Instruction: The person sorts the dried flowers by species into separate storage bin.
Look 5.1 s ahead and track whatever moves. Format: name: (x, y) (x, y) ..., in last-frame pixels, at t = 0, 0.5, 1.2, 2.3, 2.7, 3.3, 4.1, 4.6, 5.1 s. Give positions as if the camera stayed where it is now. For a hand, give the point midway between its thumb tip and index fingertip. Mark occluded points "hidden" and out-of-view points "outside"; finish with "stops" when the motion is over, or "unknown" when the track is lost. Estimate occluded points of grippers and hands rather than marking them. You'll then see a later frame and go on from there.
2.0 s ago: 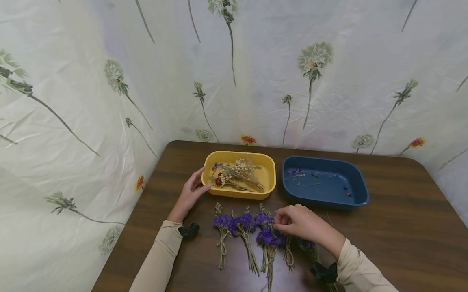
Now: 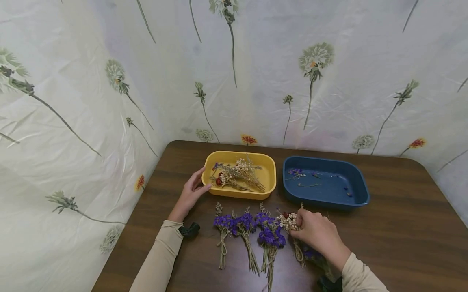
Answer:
white and red dried flower bunch: (292, 230) (293, 230) (292, 226) (286, 219) (280, 211) (267, 190) (249, 177) (240, 179) (238, 180)
right hand: (301, 227) (301, 225) (301, 220) (296, 212) (291, 204) (279, 185) (259, 174) (253, 176) (252, 179)

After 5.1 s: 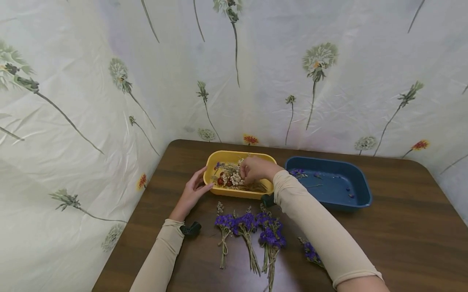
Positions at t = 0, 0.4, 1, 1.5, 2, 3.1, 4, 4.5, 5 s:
left hand: (220, 174) (220, 174) (220, 174) (215, 172) (207, 182) (233, 227) (229, 219) stops
right hand: (253, 179) (255, 179) (278, 168) (323, 170) (365, 187) (368, 194) stops

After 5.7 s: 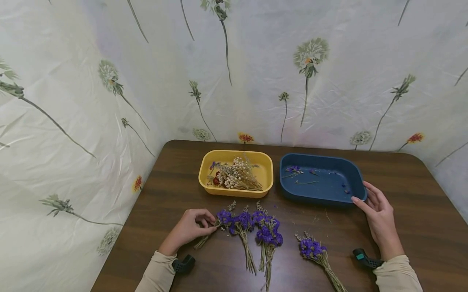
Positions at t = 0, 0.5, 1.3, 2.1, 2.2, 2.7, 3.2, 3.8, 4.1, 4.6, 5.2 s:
small purple dried flower bunch: (220, 223) (219, 222) (219, 221) (219, 219) (219, 217) (232, 214) (248, 210) (265, 199) (272, 193) (286, 185) (299, 176)
left hand: (226, 223) (225, 222) (225, 221) (226, 219) (226, 218) (238, 215) (254, 211) (271, 200) (278, 194) (290, 185) (304, 178)

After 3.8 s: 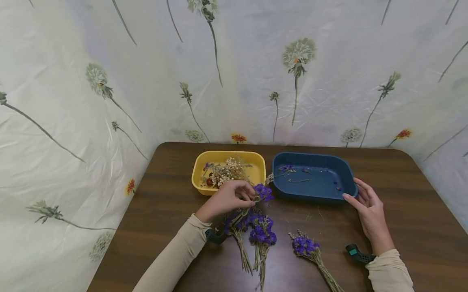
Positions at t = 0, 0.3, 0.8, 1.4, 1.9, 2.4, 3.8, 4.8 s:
small purple dried flower bunch: (257, 199) (265, 192) (278, 184) (291, 175) (300, 171) (300, 183) (303, 180) (302, 180)
left hand: (263, 199) (270, 193) (283, 184) (296, 176) (304, 171) (306, 175) (301, 180) (309, 194)

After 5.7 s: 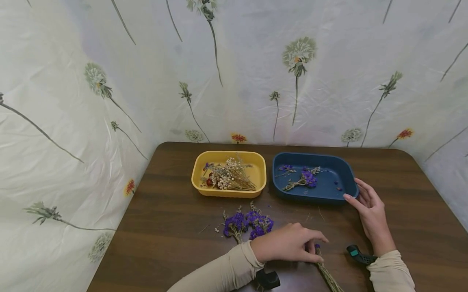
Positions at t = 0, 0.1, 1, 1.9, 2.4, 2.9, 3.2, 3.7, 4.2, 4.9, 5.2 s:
long-stemmed purple dried flower bunch: (320, 262) (320, 262) (313, 242) (308, 241) (309, 242) (315, 236) (315, 228) (309, 217) (301, 202) (297, 181) (297, 173)
left hand: (331, 248) (331, 253) (323, 251) (310, 245) (310, 244) (315, 238) (314, 231) (307, 220) (299, 206) (295, 185) (298, 178)

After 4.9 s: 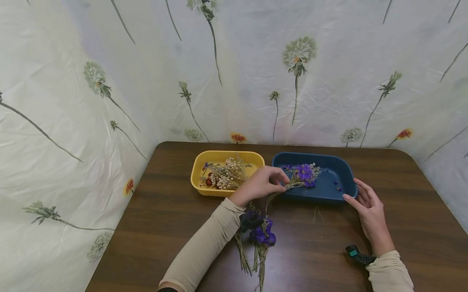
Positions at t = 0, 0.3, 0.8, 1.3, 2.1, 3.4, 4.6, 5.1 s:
long-stemmed purple dried flower bunch: (296, 181) (297, 173) (305, 167) (307, 168) (306, 175) (314, 182) (306, 178) (306, 178)
left hand: (294, 185) (297, 178) (304, 170) (307, 171) (304, 176) (308, 183) (296, 178) (284, 190)

